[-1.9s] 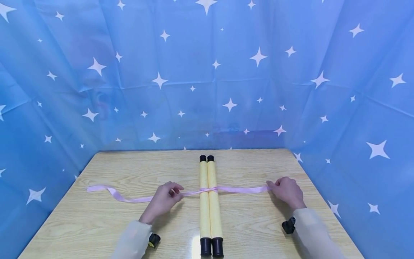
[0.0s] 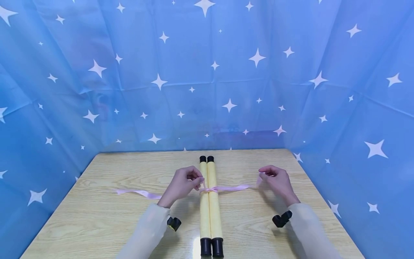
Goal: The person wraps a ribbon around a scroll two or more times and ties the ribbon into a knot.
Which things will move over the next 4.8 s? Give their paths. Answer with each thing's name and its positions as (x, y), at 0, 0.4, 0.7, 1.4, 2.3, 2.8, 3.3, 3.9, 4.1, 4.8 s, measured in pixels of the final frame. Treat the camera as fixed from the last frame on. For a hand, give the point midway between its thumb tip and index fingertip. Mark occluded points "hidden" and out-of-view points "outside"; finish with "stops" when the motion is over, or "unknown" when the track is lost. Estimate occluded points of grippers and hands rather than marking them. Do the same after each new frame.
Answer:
left hand: (208, 180) (215, 180) (216, 179) (214, 178) (213, 178) (212, 177) (213, 177) (212, 174) (209, 170) (204, 175)
right hand: (265, 172) (255, 167) (244, 166) (213, 164) (209, 172) (217, 171) (212, 182) stops

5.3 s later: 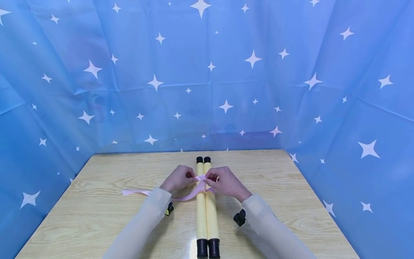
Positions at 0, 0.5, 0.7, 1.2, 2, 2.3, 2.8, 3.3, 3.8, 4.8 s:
left hand: (201, 181) (194, 181) (191, 185) (193, 201) (217, 202) (222, 205) (214, 199) (209, 176) (209, 177) (202, 173)
right hand: (210, 182) (210, 181) (210, 181) (211, 181) (209, 181) (209, 180) (210, 181) (209, 181) (208, 181) (219, 206)

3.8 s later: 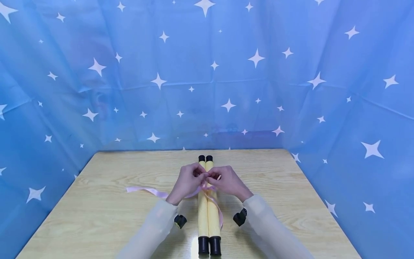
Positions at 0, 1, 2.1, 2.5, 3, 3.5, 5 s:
left hand: (211, 175) (205, 172) (193, 178) (192, 184) (199, 180) (212, 190) (212, 187)
right hand: (211, 179) (221, 204) (250, 200) (252, 205) (243, 192) (226, 183) (214, 181)

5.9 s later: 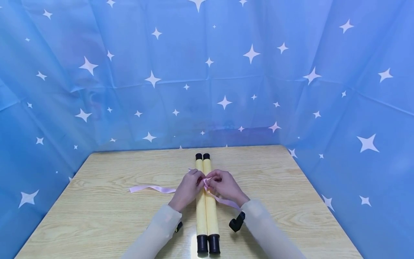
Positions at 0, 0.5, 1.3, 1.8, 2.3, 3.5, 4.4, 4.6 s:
left hand: (210, 180) (210, 179) (203, 178) (204, 180) (202, 178) (189, 182) (186, 185) (184, 185)
right hand: (212, 181) (210, 183) (216, 179) (218, 179) (219, 178) (233, 180) (238, 181) (239, 180)

